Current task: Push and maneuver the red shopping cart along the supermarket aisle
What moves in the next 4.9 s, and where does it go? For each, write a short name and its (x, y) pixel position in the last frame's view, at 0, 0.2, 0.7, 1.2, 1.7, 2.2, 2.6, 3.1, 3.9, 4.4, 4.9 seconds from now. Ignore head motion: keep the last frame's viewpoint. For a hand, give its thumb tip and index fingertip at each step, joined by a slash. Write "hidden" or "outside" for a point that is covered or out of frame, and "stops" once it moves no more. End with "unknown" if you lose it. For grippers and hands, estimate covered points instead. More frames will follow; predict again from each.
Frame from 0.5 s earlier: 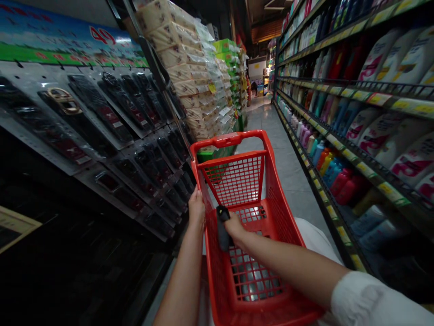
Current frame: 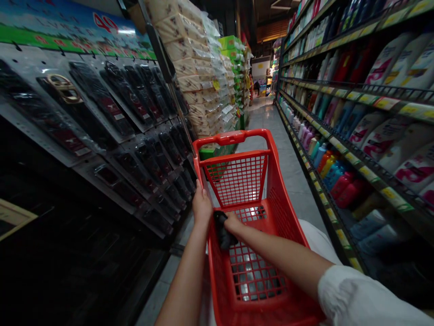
red shopping cart: (248, 223) (248, 223) (247, 221) (248, 223) (248, 221) (248, 223) (247, 222) (247, 222) (244, 213) (245, 216) (248, 224)
dark gray cleaning cloth: (223, 229) (221, 209) (228, 221) (248, 213) (232, 217) (236, 227) (246, 227) (251, 231) (226, 219) (234, 216) (234, 244)
left hand: (203, 189)/(196, 179) (204, 191)/(198, 181) (205, 192)/(199, 181) (208, 199)/(201, 181) (208, 197)/(205, 179) (206, 199)/(200, 180) (204, 200)/(200, 179) (202, 200)/(200, 180) (204, 195)/(198, 180) stops
right hand: (221, 221)/(218, 221) (227, 216)/(220, 207) (226, 228)/(220, 226) (247, 218)/(240, 212) (232, 227)/(222, 218) (241, 242)/(228, 227) (244, 244)/(236, 226) (247, 242)/(242, 227) (227, 224)/(219, 216) (235, 226)/(228, 213) (239, 264)/(224, 246)

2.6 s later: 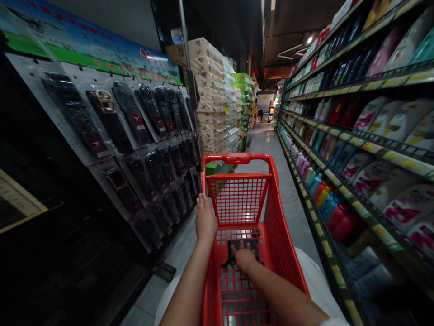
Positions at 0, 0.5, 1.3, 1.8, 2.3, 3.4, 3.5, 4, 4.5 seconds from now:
red shopping cart: (245, 243) (245, 243) (243, 233) (244, 236) (247, 245) stops
dark gray cleaning cloth: (241, 250) (246, 255) (222, 238) (230, 237) (228, 267) (215, 258) (214, 245) (212, 219) (205, 204)
left hand: (205, 214)/(205, 193) (205, 214)/(205, 194) (207, 209)/(203, 194) (207, 210)/(203, 195) (210, 209)/(205, 193) (208, 206)/(204, 194) (208, 206)/(204, 195) (196, 211)/(202, 202) (186, 214)/(201, 203)
right hand: (238, 269)/(231, 248) (242, 268)/(238, 249) (223, 244)/(215, 235) (231, 247)/(225, 233) (232, 291)/(217, 268) (210, 255)/(206, 248) (211, 248)/(206, 238) (206, 232)/(204, 218) (209, 211)/(204, 198)

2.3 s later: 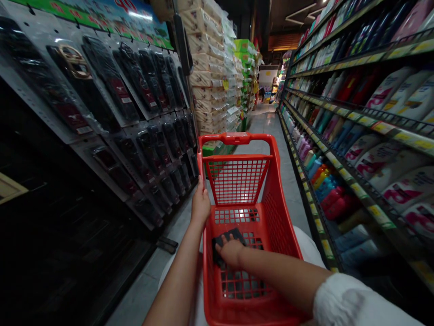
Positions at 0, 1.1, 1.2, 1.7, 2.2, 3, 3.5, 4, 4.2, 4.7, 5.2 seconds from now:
red shopping cart: (244, 225) (242, 224) (242, 225) (243, 222) (243, 222) (246, 233) stops
dark gray cleaning cloth: (225, 244) (213, 236) (212, 224) (209, 201) (202, 186) (210, 264) (212, 266) (215, 309) outside (214, 274) (214, 261)
left hand: (207, 190)/(201, 175) (205, 188)/(200, 176) (205, 187)/(200, 176) (193, 192)/(198, 184) (182, 196)/(197, 185) (207, 200)/(205, 186) (211, 201)/(209, 184) (213, 202)/(210, 184) (212, 202)/(208, 185) (211, 202)/(208, 185) (206, 199)/(206, 189)
right hand: (229, 264)/(215, 244) (208, 234)/(204, 227) (208, 228)/(204, 218) (203, 213)/(201, 200) (206, 193)/(201, 179) (219, 263)/(199, 258) (220, 272)/(200, 271) (225, 305)/(201, 317) (243, 317)/outside (216, 272)/(201, 273) (211, 260)/(203, 251)

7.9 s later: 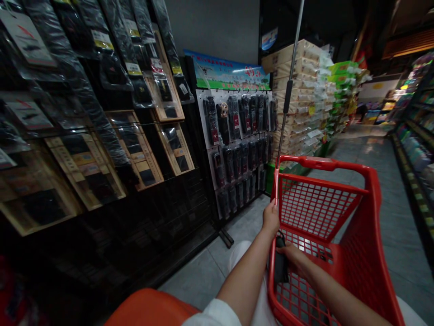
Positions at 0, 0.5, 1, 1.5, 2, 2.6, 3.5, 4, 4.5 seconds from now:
red shopping cart: (322, 252) (323, 252) (322, 249) (318, 243) (318, 245) (319, 245) (315, 241) stops
dark gray cleaning cloth: (281, 261) (282, 264) (286, 272) (283, 273) (280, 245) (281, 245) (292, 229) (285, 237) (291, 248)
left hand: (277, 206)/(281, 198) (278, 206)/(281, 198) (282, 200)/(281, 195) (281, 199)/(279, 193) (282, 199)/(279, 194) (282, 201)/(280, 194) (280, 199)/(279, 190) stops
right hand: (276, 247)/(275, 242) (276, 249)/(275, 245) (286, 270)/(279, 259) (282, 281)/(280, 283) (280, 245)/(274, 237) (276, 231)/(276, 230) (295, 235)/(289, 226) (282, 254)/(272, 233) (299, 276)/(281, 245)

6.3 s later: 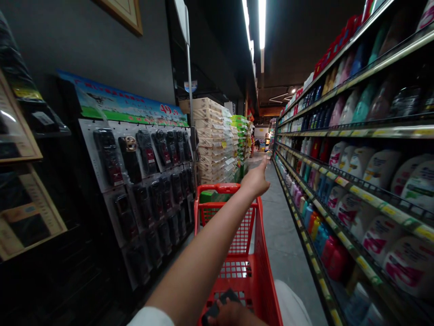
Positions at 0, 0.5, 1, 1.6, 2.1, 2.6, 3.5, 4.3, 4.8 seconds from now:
red shopping cart: (234, 264) (234, 264) (234, 264) (228, 261) (225, 256) (226, 268) stops
dark gray cleaning cloth: hidden hidden hidden (242, 275) (245, 266) (246, 300) outside (255, 275) (258, 247)
left hand: (269, 184)/(266, 156) (272, 185)/(271, 159) (232, 225)/(236, 215) (201, 241)/(208, 224) (202, 239)/(207, 225) (204, 238)/(208, 227) (206, 238)/(210, 229) (204, 238)/(208, 229) (203, 239)/(206, 229)

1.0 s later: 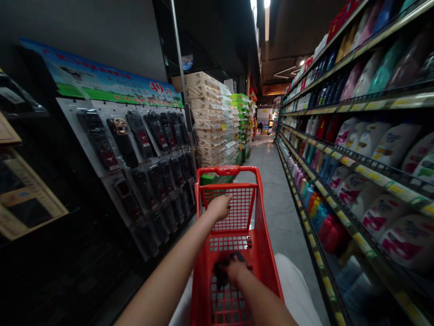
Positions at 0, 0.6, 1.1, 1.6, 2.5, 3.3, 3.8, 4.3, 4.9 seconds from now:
red shopping cart: (232, 248) (222, 240) (220, 235) (221, 247) (222, 248) (221, 246) (223, 246) stops
dark gray cleaning cloth: hidden (240, 250) (243, 242) (243, 270) (244, 296) (251, 250) (255, 226) (259, 209) hidden
left hand: (228, 207)/(233, 197) (199, 221)/(205, 206) (200, 220)/(205, 207) (202, 219)/(206, 209) (203, 219)/(208, 210) (202, 219)/(205, 210) (200, 220)/(203, 211) (205, 221)/(207, 211) (209, 225)/(214, 218)

